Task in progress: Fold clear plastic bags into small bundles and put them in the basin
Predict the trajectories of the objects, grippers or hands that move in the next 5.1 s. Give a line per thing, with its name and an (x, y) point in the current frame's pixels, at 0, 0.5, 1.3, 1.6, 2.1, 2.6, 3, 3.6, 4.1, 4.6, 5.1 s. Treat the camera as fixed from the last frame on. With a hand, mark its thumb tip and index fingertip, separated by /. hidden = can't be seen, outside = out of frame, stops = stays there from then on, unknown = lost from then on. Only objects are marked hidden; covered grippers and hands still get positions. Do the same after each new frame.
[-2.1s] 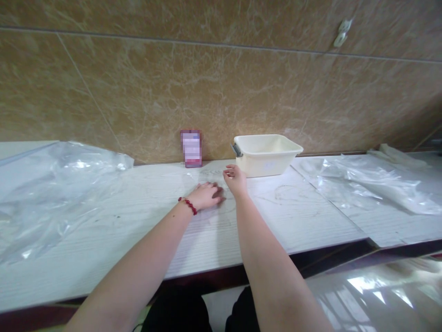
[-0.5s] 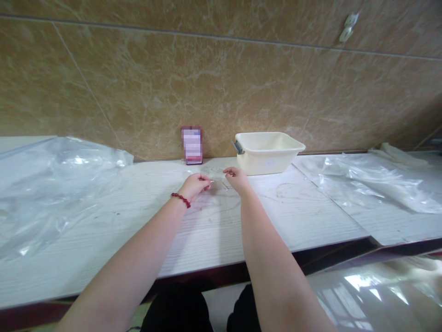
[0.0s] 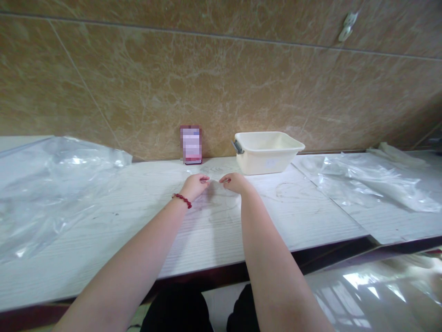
clear plastic bag: (213, 196) (213, 196) (212, 198) (211, 198) (210, 198) (208, 194) (200, 194) (201, 199) (205, 197) (211, 201) (211, 207)
left hand: (210, 183)/(211, 181) (209, 184)/(210, 180) (223, 202)/(220, 190) (222, 201)/(219, 189) (213, 196)/(209, 188) (188, 174)/(190, 166) (185, 176)/(191, 169) (185, 189)/(191, 180) (186, 214)/(200, 192) (195, 221)/(209, 210) (195, 213)/(207, 211)
right hand: (225, 185)/(220, 183) (223, 188)/(220, 184) (221, 190)/(219, 181) (224, 188)/(218, 179) (225, 191)/(219, 182) (225, 181)/(223, 174) (222, 199)/(220, 198) (231, 220)/(232, 222) (238, 212)/(231, 208) (244, 215)/(237, 210) (236, 222)/(225, 216)

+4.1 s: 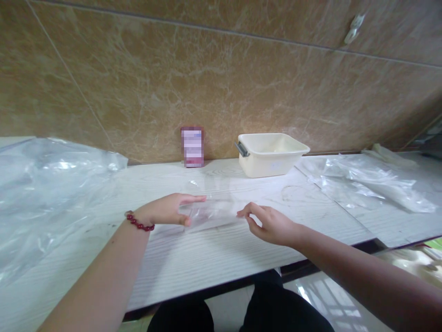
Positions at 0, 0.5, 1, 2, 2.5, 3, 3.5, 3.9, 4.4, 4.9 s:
clear plastic bag: (213, 206) (220, 209) (220, 216) (213, 197) (214, 194) stops
left hand: (195, 225)/(207, 199) (204, 232)/(217, 218) (204, 224)/(216, 220) (198, 192)/(195, 195) (197, 189)/(194, 190) (194, 188)/(196, 184) (197, 186)/(196, 180) (195, 188)/(193, 177) (211, 202)/(203, 190) (184, 177)/(183, 178)
right hand: (250, 221)/(242, 217) (257, 224)/(249, 218) (247, 231)/(235, 224) (230, 192)/(233, 194) (230, 189)/(231, 187) (229, 186)/(225, 185) (227, 185)/(222, 180) (226, 189)/(224, 182) (224, 191)/(226, 184) (232, 184)/(227, 176)

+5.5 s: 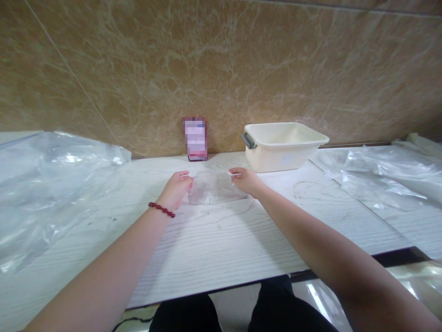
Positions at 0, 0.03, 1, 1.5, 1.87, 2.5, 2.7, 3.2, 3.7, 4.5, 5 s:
left hand: (193, 178)/(191, 172) (194, 179)/(191, 173) (194, 194)/(187, 188) (197, 201)/(192, 194) (197, 204)/(194, 198) (198, 198)/(195, 193) (198, 201)/(196, 198) (210, 187)/(212, 180) (212, 197)/(214, 184) (187, 172)/(188, 169) (198, 175)/(199, 168)
right hand: (232, 179)/(229, 172) (232, 179)/(229, 172) (236, 182)/(234, 177) (239, 190)/(237, 185) (239, 193)/(236, 187) (239, 191)/(236, 187) (238, 190)/(236, 186) (221, 182)/(219, 176) (220, 189)/(217, 178) (216, 193)/(214, 180) (215, 195)/(213, 181)

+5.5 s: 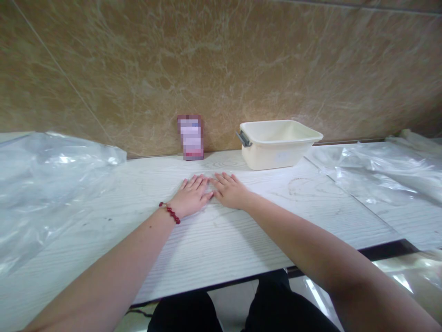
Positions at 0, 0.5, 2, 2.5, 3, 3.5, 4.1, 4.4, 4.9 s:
clear plastic bag: (211, 189) (215, 188) (221, 191) (218, 182) (214, 191) stops
left hand: (212, 193)/(206, 179) (210, 201)/(204, 179) (221, 203)/(217, 186) (203, 181)/(216, 183) (199, 182)/(207, 180) (201, 185)/(207, 183) (200, 183)/(206, 179) (199, 181)/(205, 175) (199, 184)/(199, 181)
right hand: (214, 192)/(211, 179) (234, 200)/(231, 173) (237, 192)/(235, 190) (240, 157)/(231, 156) (224, 185)/(219, 186) (224, 178)/(222, 187) (225, 178)/(221, 184) (227, 176)/(219, 173) (230, 176)/(232, 178)

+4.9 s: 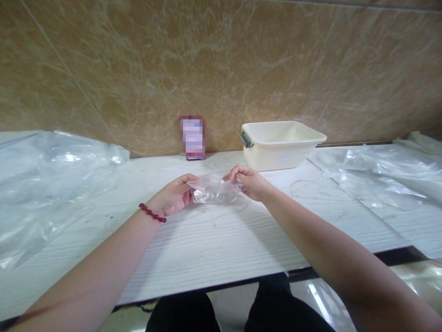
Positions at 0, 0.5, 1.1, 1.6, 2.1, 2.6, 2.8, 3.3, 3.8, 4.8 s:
clear plastic bag: (215, 189) (216, 188) (214, 175) (215, 180) (217, 185) (218, 192) (218, 192) (215, 192) (216, 191) (216, 206)
left hand: (200, 184)/(199, 181) (198, 183)/(202, 177) (200, 181)/(201, 171) (206, 191)/(206, 174) (205, 194)/(208, 177) (204, 201)/(209, 186) (207, 201)/(214, 186) (206, 203)/(207, 185) (202, 205)/(201, 182) (208, 188)/(206, 186)
right hand: (231, 177)/(232, 179) (233, 176)/(236, 178) (226, 181)/(225, 174) (228, 182)/(229, 167) (230, 181)/(229, 177) (229, 176)/(223, 173) (207, 198)/(203, 186) (215, 193)/(214, 180) (224, 182)/(225, 173) (213, 195)/(215, 198)

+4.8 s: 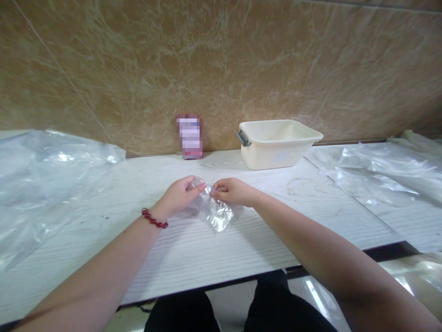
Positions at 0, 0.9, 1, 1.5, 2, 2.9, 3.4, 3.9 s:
clear plastic bag: (213, 205) (206, 203) (210, 207) (216, 194) (216, 192) (280, 116) (275, 134) (275, 133)
left hand: (206, 187)/(204, 185) (201, 178)/(197, 189) (202, 180)/(199, 191) (200, 179)/(204, 176) (207, 182)/(207, 184) (198, 180)/(204, 179) stops
right hand: (211, 194)/(212, 197) (207, 195)/(211, 199) (206, 202)/(211, 204) (211, 191)/(213, 195) (217, 187)/(217, 188) (283, 109)/(282, 107) (282, 138)/(284, 137) (282, 135)/(282, 135)

